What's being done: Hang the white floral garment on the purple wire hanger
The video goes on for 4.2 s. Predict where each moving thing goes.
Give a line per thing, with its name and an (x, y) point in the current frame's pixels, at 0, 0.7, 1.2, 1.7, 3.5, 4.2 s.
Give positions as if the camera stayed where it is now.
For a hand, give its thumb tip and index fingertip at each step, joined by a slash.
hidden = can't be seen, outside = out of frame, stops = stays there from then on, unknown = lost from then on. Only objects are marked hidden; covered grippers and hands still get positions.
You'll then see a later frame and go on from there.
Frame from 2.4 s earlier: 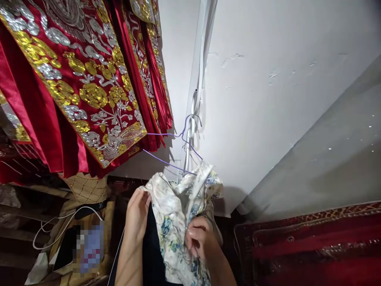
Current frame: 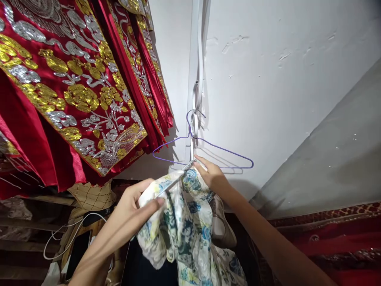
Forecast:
white floral garment: (186, 222) (194, 225) (198, 223) (202, 221) (211, 197) (205, 201)
purple wire hanger: (196, 149) (196, 149) (204, 153) (198, 153) (195, 139) (194, 143)
left hand: (163, 198)/(161, 202) (147, 170)/(151, 168) (170, 166)/(171, 154) (163, 166)/(168, 159) (165, 171)/(166, 169) (148, 171)/(147, 168)
right hand: (197, 164)/(193, 159) (212, 183)/(228, 194) (210, 185)/(212, 193) (241, 188)/(231, 175) unknown

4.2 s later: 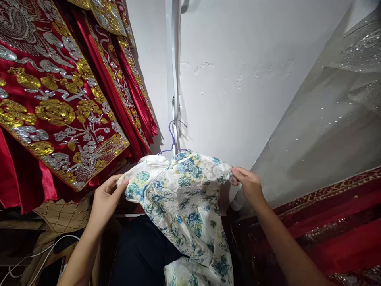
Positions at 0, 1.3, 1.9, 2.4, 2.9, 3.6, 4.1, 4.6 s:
white floral garment: (185, 207) (191, 200) (158, 240) (192, 209) (179, 219) (173, 214) (162, 216) (178, 209)
purple wire hanger: (175, 151) (162, 145) (151, 184) (190, 148) (173, 162) stops
left hand: (129, 182)/(129, 178) (151, 154)/(150, 159) (157, 169)/(167, 189) (144, 198)/(164, 203) (163, 232)/(159, 220) (176, 235)/(178, 237) (142, 226)/(134, 219) (178, 243)/(174, 231)
right hand: (232, 170)/(229, 178) (218, 143)/(212, 139) (183, 196)/(180, 186) (236, 161)/(229, 164) (227, 214)/(228, 214) (181, 231)/(182, 246) (171, 238)/(172, 257) (177, 237)/(175, 249)

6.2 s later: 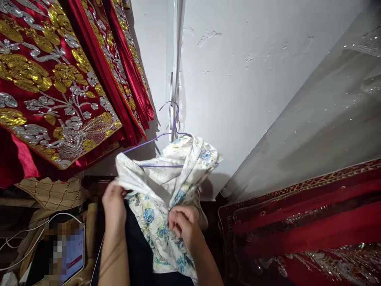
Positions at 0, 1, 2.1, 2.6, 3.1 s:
white floral garment: (167, 203) (172, 242) (172, 250) (179, 212) (177, 210)
right hand: (170, 213)/(173, 231) (170, 224)/(170, 216) (183, 223)/(179, 233) (209, 166)/(219, 168) (197, 170)/(201, 173)

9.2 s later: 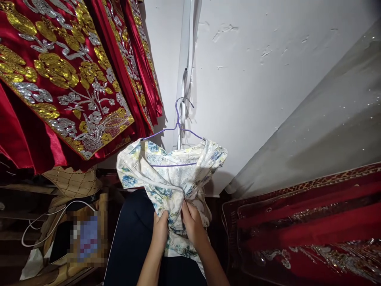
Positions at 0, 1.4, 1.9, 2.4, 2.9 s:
white floral garment: (174, 191) (181, 191) (182, 194) (176, 192) (195, 201)
left hand: (167, 209)/(164, 200) (188, 209)/(188, 214) (178, 170)/(176, 157) (110, 155)/(115, 155) (169, 185)/(171, 189)

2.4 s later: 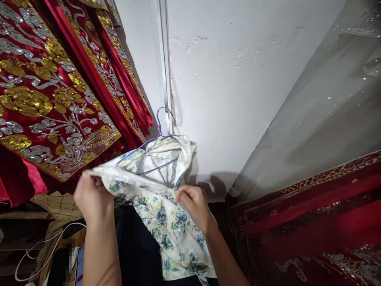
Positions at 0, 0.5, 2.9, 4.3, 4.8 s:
white floral garment: (167, 207) (188, 214) (173, 219) (191, 200) (185, 196)
purple wire hanger: (160, 149) (160, 149) (172, 151) (167, 141) (163, 141)
left hand: (96, 174)/(101, 174) (158, 199)/(162, 203) (117, 189)/(121, 192) (130, 165)/(133, 163) (136, 160)/(133, 169)
right hand: (176, 193)/(176, 204) (181, 233)/(180, 249) (190, 179)/(196, 184) unknown

